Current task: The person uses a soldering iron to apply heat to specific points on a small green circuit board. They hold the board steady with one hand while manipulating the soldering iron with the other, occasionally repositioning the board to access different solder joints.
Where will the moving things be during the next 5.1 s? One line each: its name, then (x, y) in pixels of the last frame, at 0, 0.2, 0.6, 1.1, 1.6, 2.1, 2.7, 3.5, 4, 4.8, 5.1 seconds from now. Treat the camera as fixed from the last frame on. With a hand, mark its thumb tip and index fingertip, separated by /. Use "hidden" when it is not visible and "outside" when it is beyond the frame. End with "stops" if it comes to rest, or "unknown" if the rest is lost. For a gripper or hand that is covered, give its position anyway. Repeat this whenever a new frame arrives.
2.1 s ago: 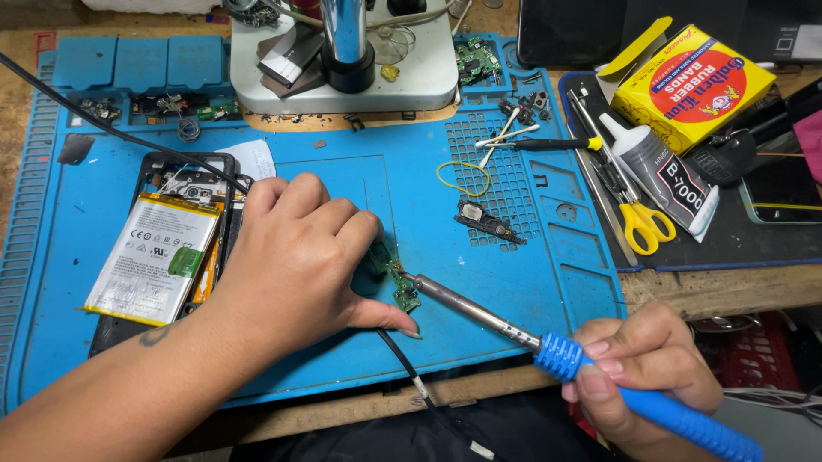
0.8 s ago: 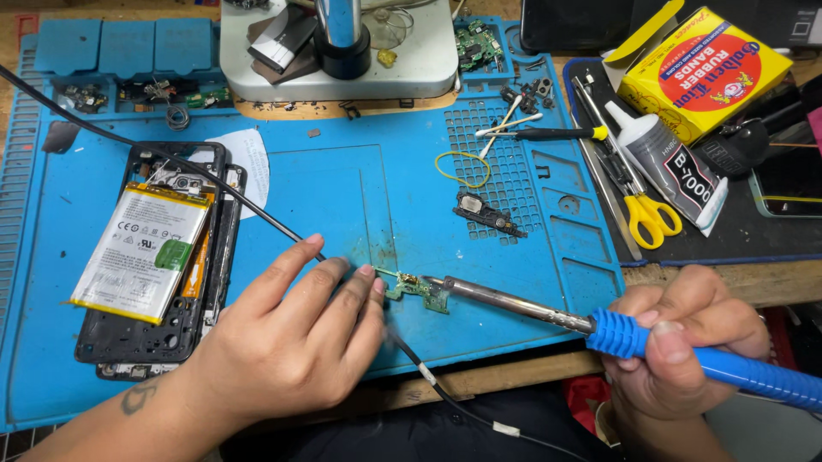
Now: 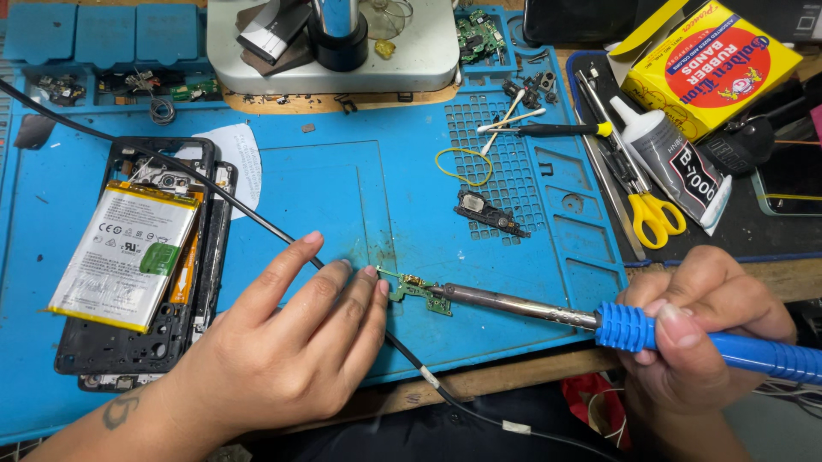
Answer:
blue-handled soldering iron: (624, 327) (624, 324) (625, 316) (626, 321) (635, 280) (622, 283) (623, 299) (622, 319) (616, 344) (603, 389) (577, 426)
right hand: (672, 311)/(686, 325) (670, 310)/(682, 323) (665, 296)/(689, 310) (662, 300)/(693, 318) (682, 254)/(695, 271) (666, 253)/(679, 270) (666, 278)/(686, 288) (660, 301)/(697, 317) (647, 336)/(696, 347) (620, 423)/(659, 422) (604, 442)/(617, 437)

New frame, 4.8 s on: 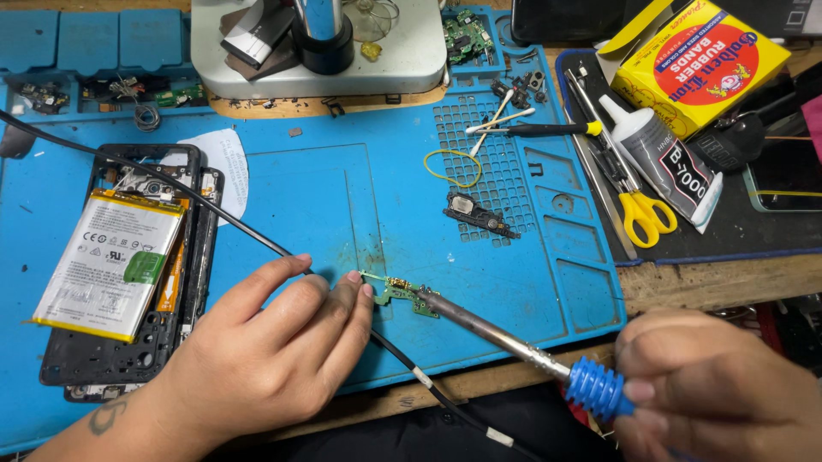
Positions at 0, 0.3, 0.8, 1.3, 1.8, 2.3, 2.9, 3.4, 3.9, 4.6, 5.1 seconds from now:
blue-handled soldering iron: (596, 388) (573, 425) (620, 294) (613, 293) (611, 303) (610, 307) (609, 314) (597, 313) (606, 326) (606, 327) (649, 252)
small green circuit board: (399, 291) (399, 293) (400, 293) (401, 294) (399, 293) (398, 293) (399, 292) (402, 293) (402, 295) (398, 293) (372, 245)
left hand: (345, 319)/(359, 286) (345, 318)/(359, 288) (345, 319)/(356, 290) (347, 320)/(358, 291) (344, 323)/(358, 290) (345, 319)/(356, 290) (345, 319)/(356, 290) (351, 318)/(356, 290) (351, 320)/(356, 291) (342, 320)/(356, 293) (326, 281)/(320, 269)
right hand: (614, 422)/(651, 420) (599, 440)/(612, 435) (666, 271)/(685, 284) (657, 269)/(675, 282) (646, 278)/(671, 291) (642, 279)/(672, 295) (642, 290)/(679, 310) (638, 294)/(664, 303) (644, 303)/(674, 321) (652, 310)/(676, 326) (721, 244)/(727, 263)

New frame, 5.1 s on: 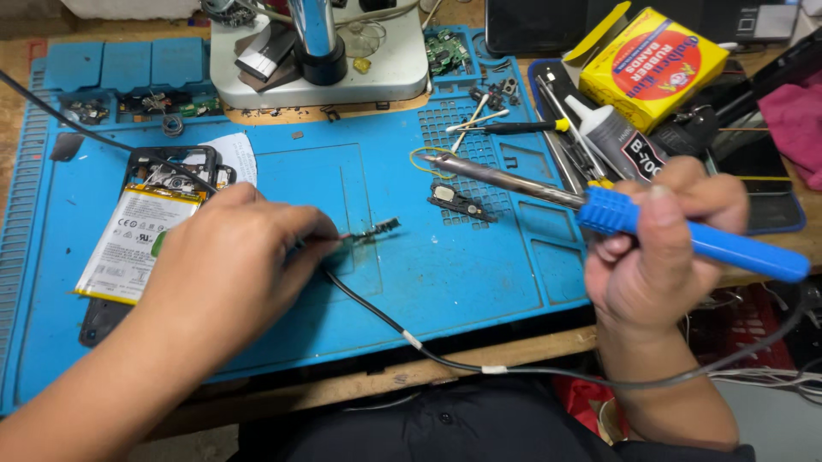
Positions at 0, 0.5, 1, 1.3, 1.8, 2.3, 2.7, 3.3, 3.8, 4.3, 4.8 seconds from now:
blue-handled soldering iron: (608, 212) (549, 206) (535, 207) (532, 208) (535, 208) (592, 182) (606, 184) (642, 181) (648, 182) (579, 252) (553, 283)
small green circuit board: (371, 232) (381, 192) (385, 203) (384, 209) (380, 208) (373, 247) (368, 251) (382, 257) stops
small yellow lump of rosin flux: (361, 64) (361, 64) (361, 64) (361, 64) (361, 64) (361, 64) (361, 64) hidden hidden (382, 204) (392, 215)
left hand: (327, 249)/(322, 240) (337, 197)/(342, 183) (347, 203)/(345, 191) (346, 207)/(346, 194) (346, 209)/(342, 199) (358, 252)/(363, 235) (360, 281)/(365, 265) (368, 77)/(364, 79) (367, 77)/(364, 73) (374, 214)/(378, 200) (379, 218)/(384, 207)
right hand: (663, 196)/(674, 216) (586, 177)/(608, 195) (570, 183)/(593, 195) (567, 181)/(591, 190) (569, 183)/(596, 201) (641, 161)/(652, 187) (656, 163)/(662, 188) (704, 168)/(697, 197) (704, 177)/(692, 210) (639, 234)/(658, 247) (605, 271)/(625, 283)

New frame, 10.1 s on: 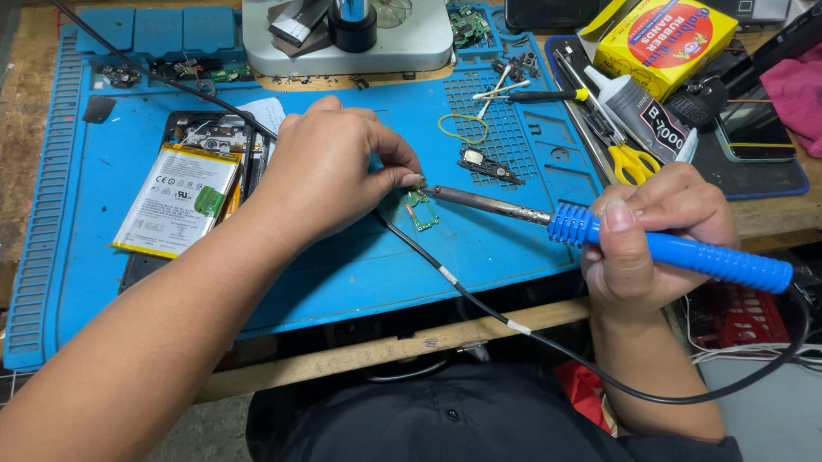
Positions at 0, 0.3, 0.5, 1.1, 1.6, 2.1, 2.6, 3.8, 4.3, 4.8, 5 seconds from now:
blue-handled soldering iron: (572, 225) (573, 222) (571, 221) (583, 225) (595, 224) (649, 224) (657, 202) (650, 167) (645, 164) (623, 143) (620, 139)
small yellow lump of rosin flux: (421, 182) (419, 181) (420, 180) (416, 172) (391, 108) (385, 72) (381, 43) stops
wooden workbench drawer: (426, 341) (426, 341) (426, 341) (426, 341) (426, 341) (426, 341) (426, 341) (442, 358) (423, 365) (418, 400) (418, 400)
left hand: (413, 181)/(410, 169) (412, 180)/(409, 168) (413, 178)/(408, 168) (409, 170)/(404, 166) (382, 116)/(381, 105) (408, 57)/(395, 56) (375, 116)/(368, 89) (453, 416)/(442, 367) (447, 407)/(432, 378) (456, 416)/(435, 401) (423, 241)/(387, 201)
right hand: (617, 206)/(641, 223) (621, 202)/(646, 215) (616, 202)/(640, 215) (631, 210)/(656, 224) (649, 209)/(670, 225) (707, 209)/(713, 227) (719, 193)/(712, 215) (714, 144)/(716, 170) (708, 140)/(708, 168) (685, 116)/(685, 147) (680, 111)/(678, 140)

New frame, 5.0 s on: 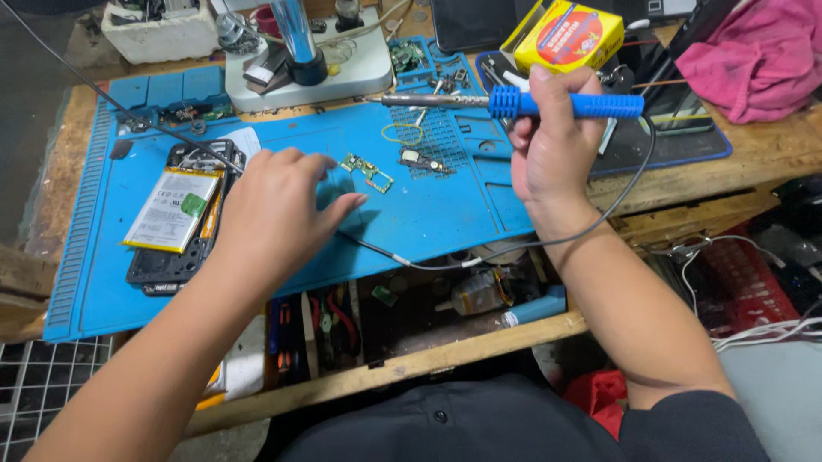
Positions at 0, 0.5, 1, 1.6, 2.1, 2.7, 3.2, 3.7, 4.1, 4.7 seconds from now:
blue-handled soldering iron: (507, 103) (507, 117) (479, 151) (479, 152) (466, 162) stops
small green circuit board: (367, 173) (358, 172) (351, 184) (354, 175) stops
left hand: (361, 202)/(330, 174) (373, 200)/(333, 157) (365, 210)/(343, 152) (370, 204)/(345, 131) (365, 201)/(344, 124) (365, 201)/(344, 125) stops
right hand: (543, 72)/(553, 97) (544, 83)/(558, 107) (505, 119)/(528, 136) (502, 121)/(525, 138) (488, 142)/(511, 155) (489, 138)/(513, 153) (492, 137)/(517, 151) (488, 143)/(512, 156) (491, 143)/(514, 155) (492, 145)/(516, 150)

